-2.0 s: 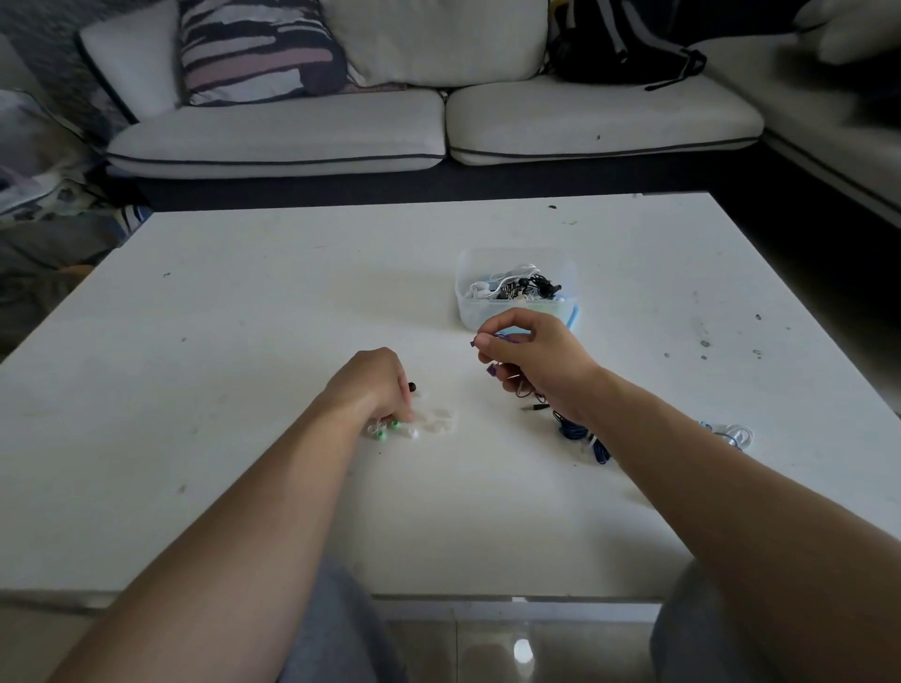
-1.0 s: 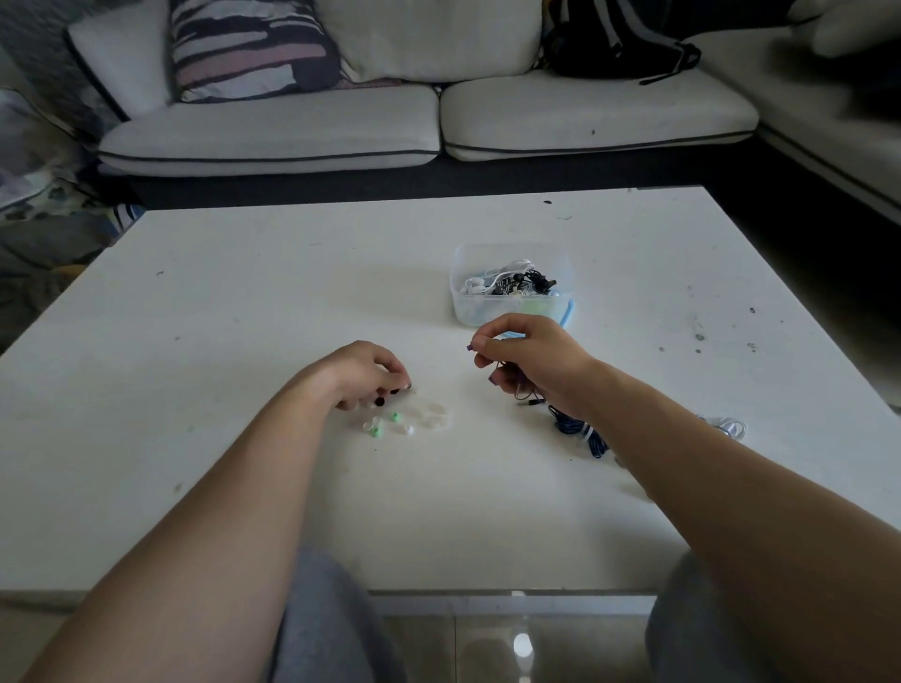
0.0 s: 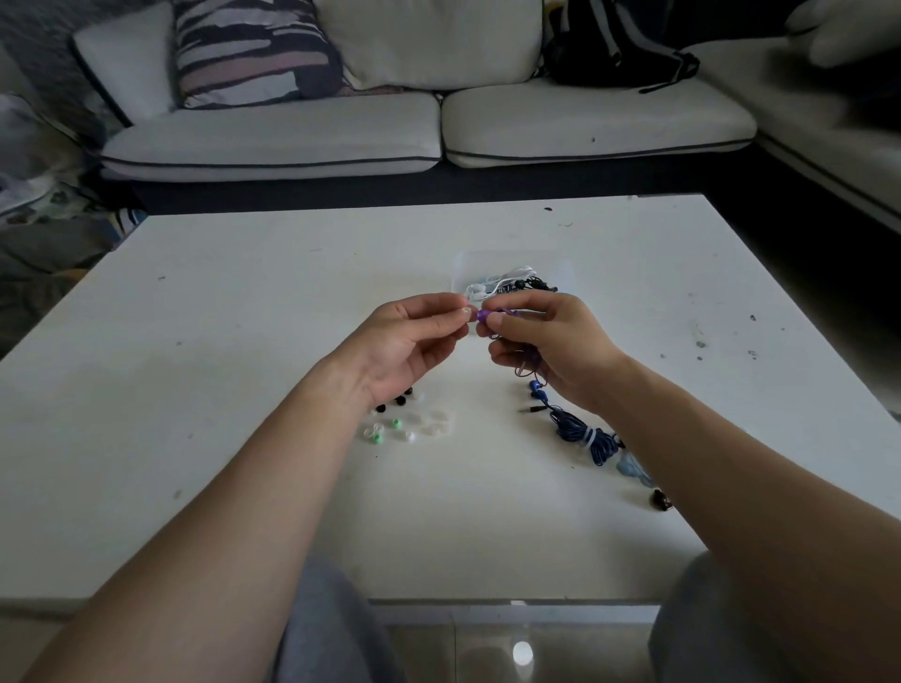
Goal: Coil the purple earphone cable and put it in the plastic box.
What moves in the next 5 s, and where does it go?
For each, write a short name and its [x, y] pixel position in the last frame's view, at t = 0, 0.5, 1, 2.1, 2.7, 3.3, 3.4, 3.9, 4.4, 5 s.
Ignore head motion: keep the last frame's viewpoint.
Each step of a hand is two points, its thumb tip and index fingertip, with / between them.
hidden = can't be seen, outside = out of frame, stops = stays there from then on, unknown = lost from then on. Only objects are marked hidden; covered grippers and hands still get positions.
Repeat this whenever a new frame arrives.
purple earphones: [524, 355] [528, 354] [532, 354] [538, 365] [539, 368] stops
white silicone ear tip: [470, 313] [475, 312] [476, 318] [482, 335] [483, 337] [482, 339] [484, 344] stops
left hand: [464, 321]/[466, 304] [470, 328]/[466, 307] [466, 329]/[475, 309] [479, 343]/[476, 325] [480, 346]/[479, 326] [480, 346]/[479, 329] [483, 353]/[480, 334] stops
right hand: [488, 320]/[484, 314] [490, 320]/[488, 315] [491, 322]/[491, 317] [494, 339]/[490, 336] [495, 342]/[491, 340] [493, 344]/[491, 342] stops

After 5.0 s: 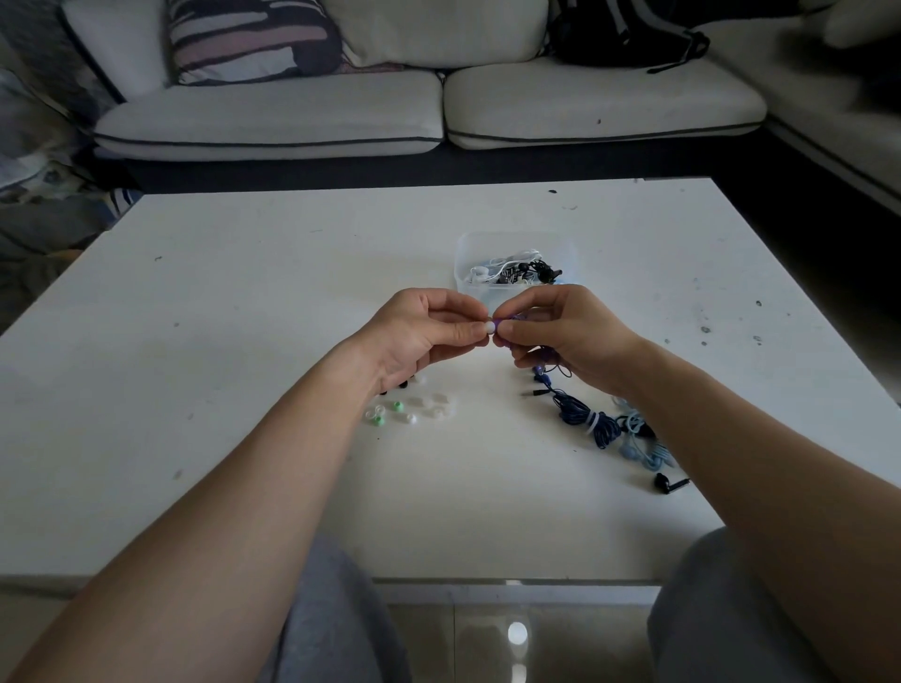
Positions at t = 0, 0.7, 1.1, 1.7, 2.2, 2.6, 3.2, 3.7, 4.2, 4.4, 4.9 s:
white silicone ear tip: [491, 327] [491, 322] [491, 325] [492, 321] [494, 318] [494, 321] [495, 325] [501, 314] stops
left hand: [488, 334]/[486, 315] [486, 329]/[487, 311] [489, 334]/[485, 315] [486, 331]/[485, 311] [488, 327]/[487, 307] [491, 330]/[489, 309] [491, 334]/[488, 316] [493, 324]/[497, 311] [492, 310]/[496, 301] stops
right hand: [498, 331]/[498, 328] [501, 327]/[497, 326] [499, 330]/[497, 327] [499, 326]/[497, 326] [503, 324]/[501, 322] [504, 327]/[501, 325] [500, 330]/[500, 326] [508, 321]/[508, 319] [506, 314]/[508, 308] [507, 313]/[509, 305] [507, 314]/[505, 313]

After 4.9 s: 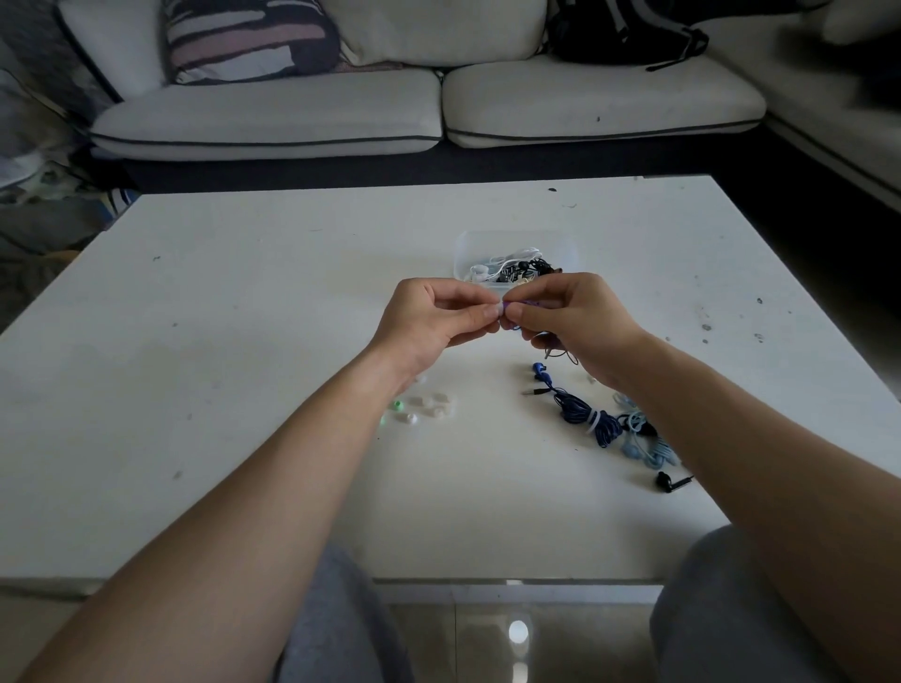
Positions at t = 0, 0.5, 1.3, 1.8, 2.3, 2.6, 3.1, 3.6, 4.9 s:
purple earphones: [552, 342] [553, 346] [547, 342] [539, 330] [498, 335] [493, 348] [486, 370] [494, 375] [490, 359]
white silicone ear tip: [501, 307] [503, 308] [504, 297] [505, 288] [512, 290] hidden hidden hidden hidden
white silicone ear tip: [411, 418] [411, 418] [411, 418] [411, 418] [411, 418] [411, 418] [411, 418] [417, 418] [473, 311]
left hand: [496, 313]/[496, 305] [499, 312]/[498, 310] [499, 301]/[502, 293] [502, 337]/[515, 320] [485, 313]/[483, 301] [479, 320]/[484, 300] [477, 326]/[471, 314] [411, 422]/[414, 414] [464, 322]/[471, 302]
right hand: [507, 313]/[506, 311] [507, 317]/[505, 315] [511, 305]/[498, 302] [510, 293]/[502, 300] [518, 295]/[506, 279] [502, 316]/[492, 317] [487, 330]/[481, 326] [497, 336]/[493, 334] [492, 316]/[488, 316]

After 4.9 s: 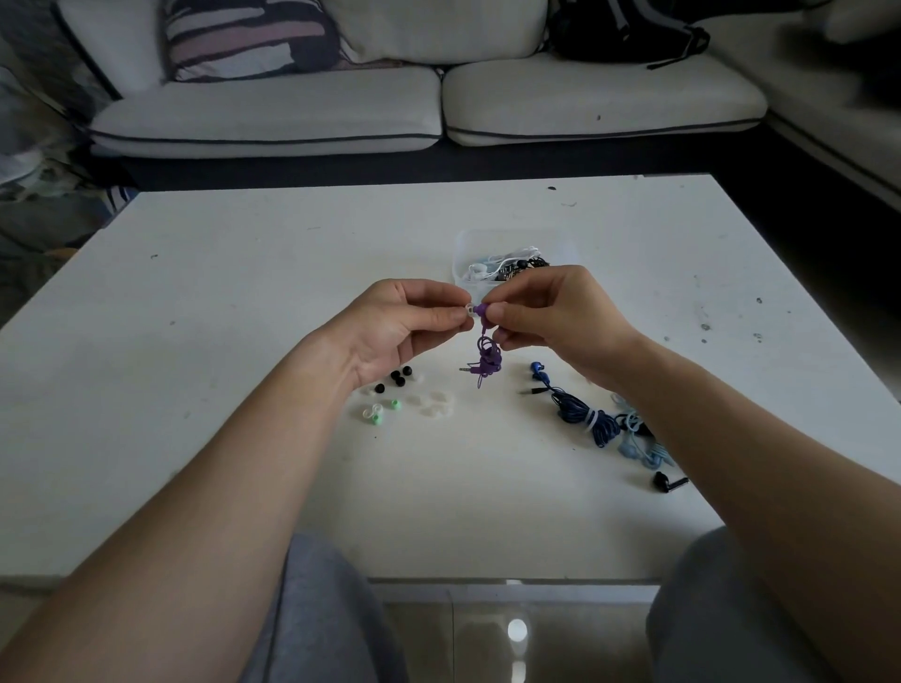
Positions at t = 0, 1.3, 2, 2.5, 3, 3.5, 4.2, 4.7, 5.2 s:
purple earphones: [487, 358] [490, 368] [497, 372] [501, 369] [498, 367] [492, 329] [506, 258] [516, 268] [516, 268]
white silicone ear tip: [469, 310] [476, 323] [481, 329] [483, 329] [484, 324] [505, 269] [527, 222] hidden hidden
left hand: [461, 320]/[468, 301] [472, 326]/[479, 314] [476, 334]/[483, 322] [479, 334]/[484, 323] [479, 330]/[486, 320] [520, 355]/[520, 341] [493, 262]/[492, 240] [471, 276]/[482, 268] [478, 353]/[494, 346]
right hand: [490, 314]/[485, 314] [492, 326]/[484, 323] [493, 332]/[491, 328] [493, 331]/[491, 328] [495, 328]/[489, 326] [517, 283]/[510, 284] [528, 228]/[532, 234] [574, 265]/[554, 271] [527, 377]/[536, 366]

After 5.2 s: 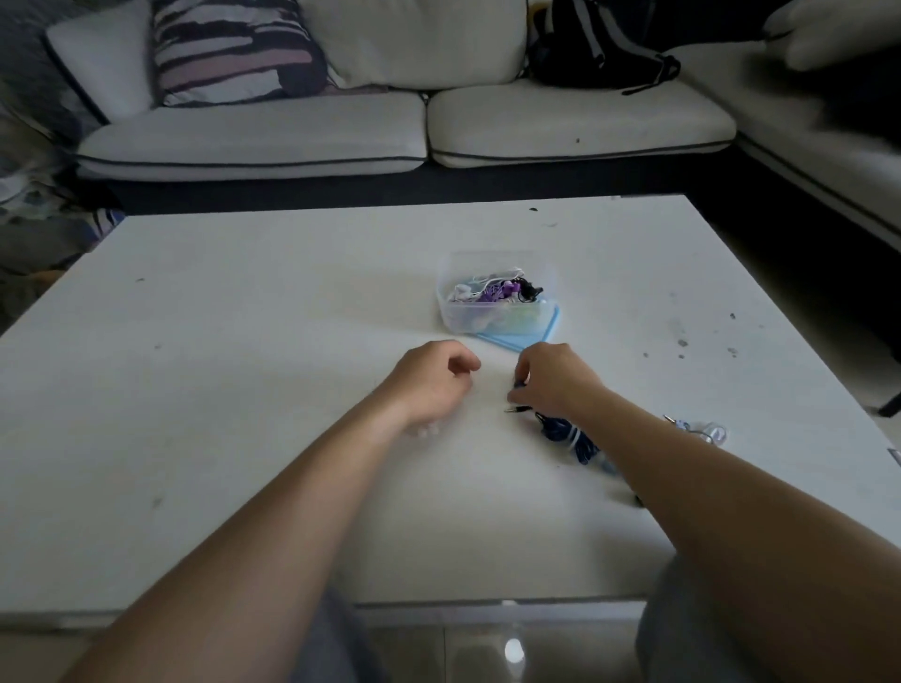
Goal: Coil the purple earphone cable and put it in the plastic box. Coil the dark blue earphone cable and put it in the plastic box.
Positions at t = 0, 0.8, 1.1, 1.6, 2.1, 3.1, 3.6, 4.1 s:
dark blue earphones: [566, 434] [517, 422] [518, 422] [517, 413] [485, 376] [485, 382] stops
black silicone ear tip: hidden [394, 390] [398, 390] [422, 360] [454, 322] [474, 313] stops
left hand: [463, 373]/[478, 366] [387, 388]/[395, 379] [398, 395]/[401, 388] [392, 370]/[404, 360] [450, 334]/[452, 312] [466, 329]/[468, 305] stops
right hand: [512, 395]/[520, 384] [494, 358]/[478, 355] [493, 360]/[478, 357] [490, 356]/[481, 350] [496, 320]/[494, 312] [490, 319]/[486, 314] stops

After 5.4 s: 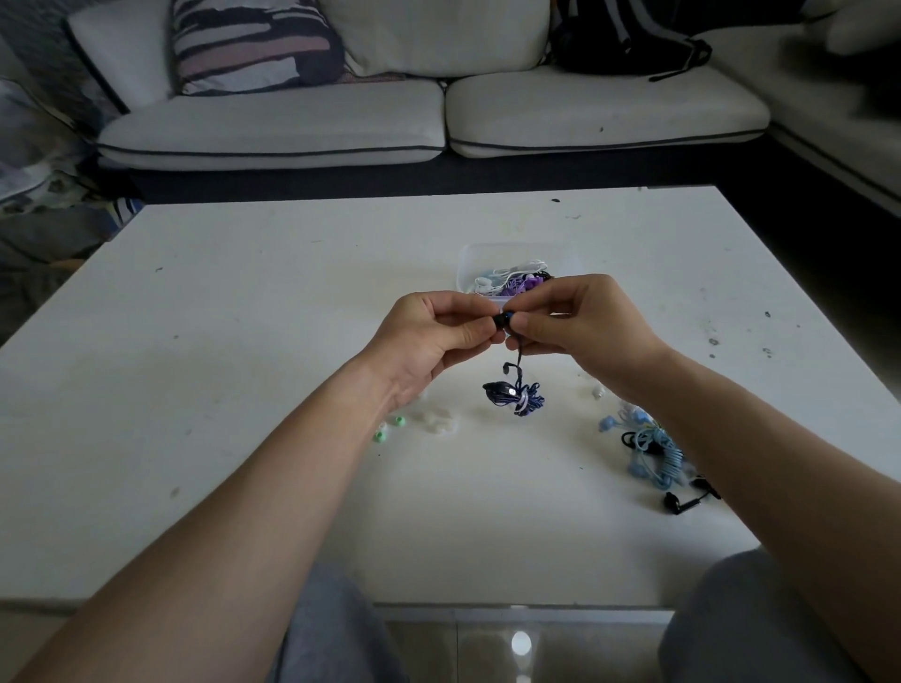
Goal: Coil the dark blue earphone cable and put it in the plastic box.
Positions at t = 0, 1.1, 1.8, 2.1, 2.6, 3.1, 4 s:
dark blue earphones: [515, 394] [514, 400] [524, 405] [515, 391] [513, 386] [516, 374] [512, 391]

